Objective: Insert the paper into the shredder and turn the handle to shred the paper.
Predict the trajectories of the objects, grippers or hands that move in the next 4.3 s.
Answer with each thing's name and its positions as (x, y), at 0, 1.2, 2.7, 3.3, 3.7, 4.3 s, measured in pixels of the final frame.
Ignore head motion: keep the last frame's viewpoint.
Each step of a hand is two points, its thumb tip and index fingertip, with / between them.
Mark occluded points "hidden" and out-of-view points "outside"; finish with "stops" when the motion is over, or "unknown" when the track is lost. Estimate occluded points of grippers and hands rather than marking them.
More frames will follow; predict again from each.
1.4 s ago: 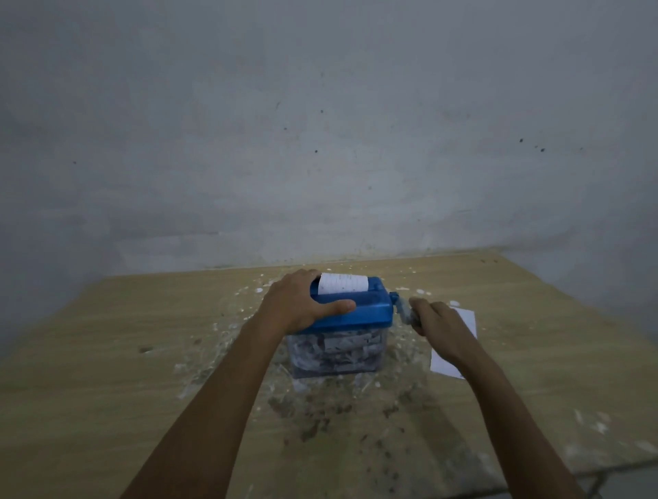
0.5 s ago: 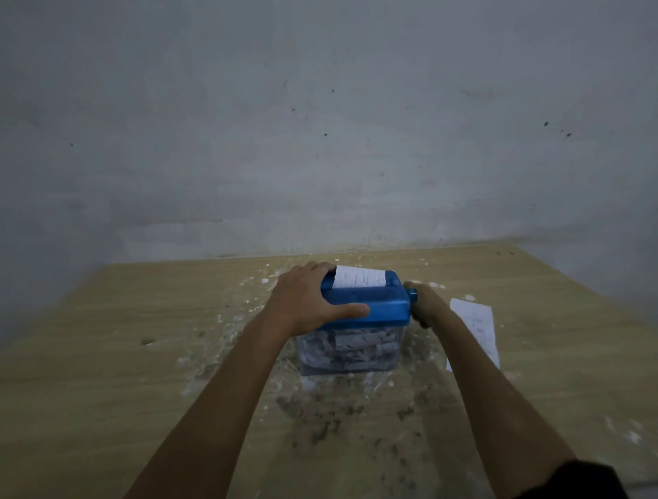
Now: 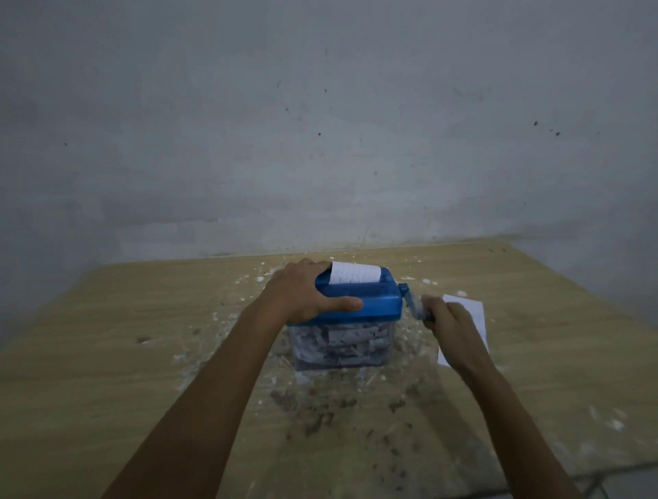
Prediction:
white printed paper slip: (355, 273) (366, 252) (361, 268) (358, 273) (358, 271) (372, 276)
right hand: (424, 297)/(416, 322) (412, 325)/(409, 330) (409, 327)/(407, 327) (426, 246)/(418, 270) (400, 251)/(397, 270) (427, 301)/(430, 324)

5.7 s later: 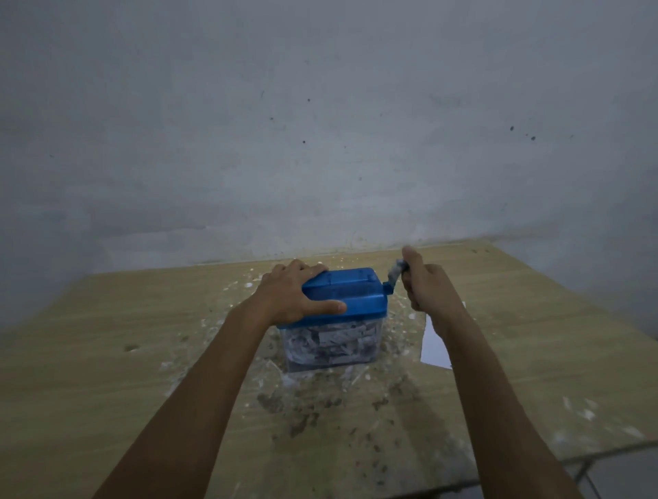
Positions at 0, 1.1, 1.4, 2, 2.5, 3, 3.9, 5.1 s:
blue hand-crank paper shredder: (333, 318) (337, 322) (336, 324) (331, 349) (331, 349) (331, 323) stops
white paper slip with diagrams: (436, 345) (452, 332) (465, 340) (461, 346) (359, 262) (315, 205) (340, 240) (339, 273)
left hand: (344, 302)/(325, 267) (342, 303)/(317, 268) (326, 292)/(311, 272) (392, 292)/(394, 280) (332, 251)/(335, 250) (307, 218)/(311, 222) (324, 248)/(320, 263) (348, 306)/(326, 273)
right hand: (406, 245)/(404, 281) (435, 338)/(465, 336) (449, 344)/(464, 329) (408, 324)/(415, 281) (369, 250)/(367, 249) (392, 249)/(394, 252) (387, 242)/(398, 266) (397, 304)/(385, 316)

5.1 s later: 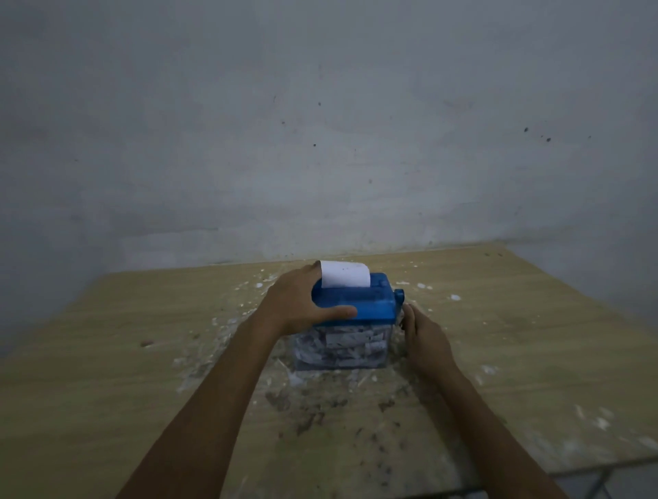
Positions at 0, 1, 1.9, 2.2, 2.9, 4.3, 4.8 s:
white paper slip with diagrams: (345, 274) (350, 277) (353, 277) (352, 275) (355, 277) (363, 258) (367, 262)
right hand: (404, 306)/(392, 318) (415, 241)/(398, 267) (416, 322)/(407, 340) (419, 292)/(420, 317) (405, 247)/(395, 269) (427, 265)/(420, 289) (411, 242)/(401, 264)

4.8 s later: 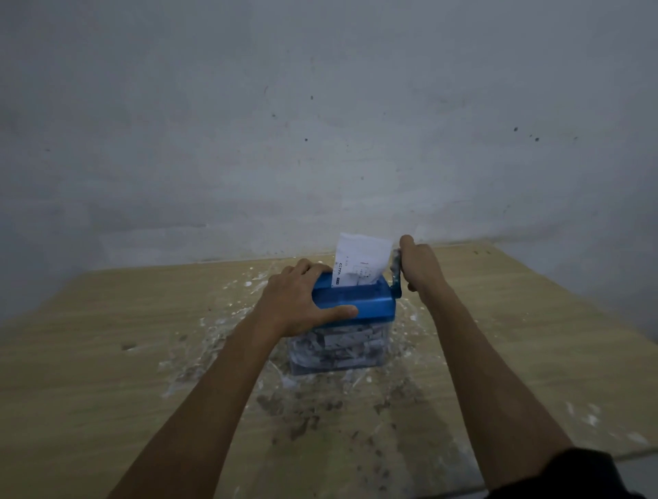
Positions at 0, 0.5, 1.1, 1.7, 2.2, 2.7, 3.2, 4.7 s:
white paper slip with diagrams: (361, 260) (360, 263) (359, 268) (359, 271) (359, 274) (359, 273) (357, 277) (360, 280)
left hand: (354, 307)/(330, 267) (358, 304)/(329, 268) (359, 305)/(330, 268) (361, 306)/(330, 270) (358, 309)/(333, 271) (360, 305)/(333, 269) (360, 304)/(332, 269) (369, 307)/(336, 269)
right hand: (406, 240)/(396, 263) (398, 249)/(393, 272) (398, 308)/(391, 327) (417, 309)/(414, 332) (422, 252)/(407, 280) (410, 240)/(398, 261) (395, 256)/(395, 273) (413, 320)/(414, 343)

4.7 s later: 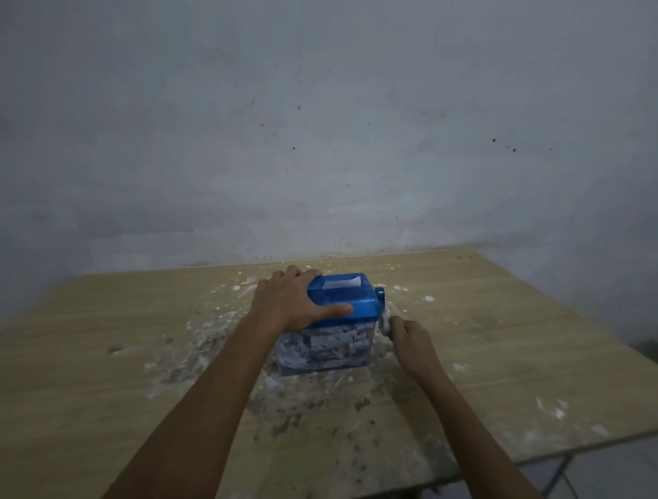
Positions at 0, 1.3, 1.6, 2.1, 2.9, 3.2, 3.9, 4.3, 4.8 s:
right hand: (393, 321)/(394, 343) (404, 287)/(406, 323) (402, 290)/(404, 320) (401, 255)/(396, 279) (378, 257)/(377, 277) (375, 304)/(375, 313) (403, 274)/(402, 298) (390, 242)/(376, 265) (379, 254)/(375, 276)

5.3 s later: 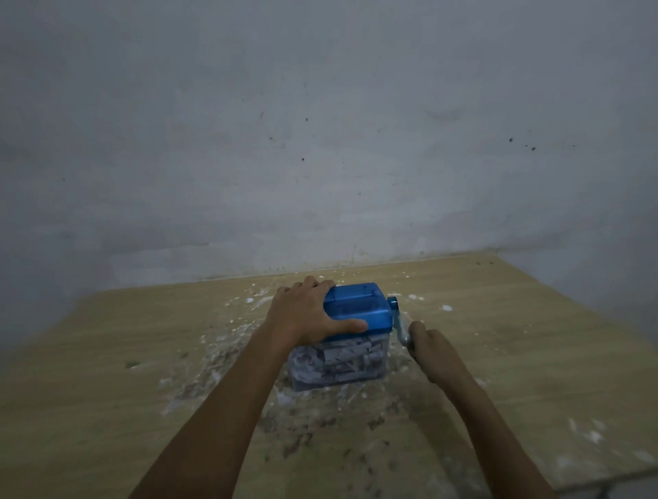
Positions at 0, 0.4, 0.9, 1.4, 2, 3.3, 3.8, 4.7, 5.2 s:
blue hand-crank paper shredder: (339, 335) (340, 336) (341, 335) (339, 336) (338, 336) (335, 336) (310, 285) (304, 260) (303, 257)
left hand: (364, 322)/(335, 282) (360, 325)/(335, 283) (364, 324)/(333, 282) (364, 324)/(336, 282) (357, 325)/(336, 281) (320, 339)/(284, 285) (293, 282)/(269, 245) (291, 254)/(275, 233) (291, 252)/(272, 233)
right hand: (412, 331)/(416, 348) (408, 255)/(395, 282) (394, 317)/(392, 327) (414, 329)/(415, 348) (409, 254)/(393, 283) (363, 317)/(364, 300) (334, 267)/(338, 259) (318, 241)/(323, 238) (316, 242)/(320, 239)

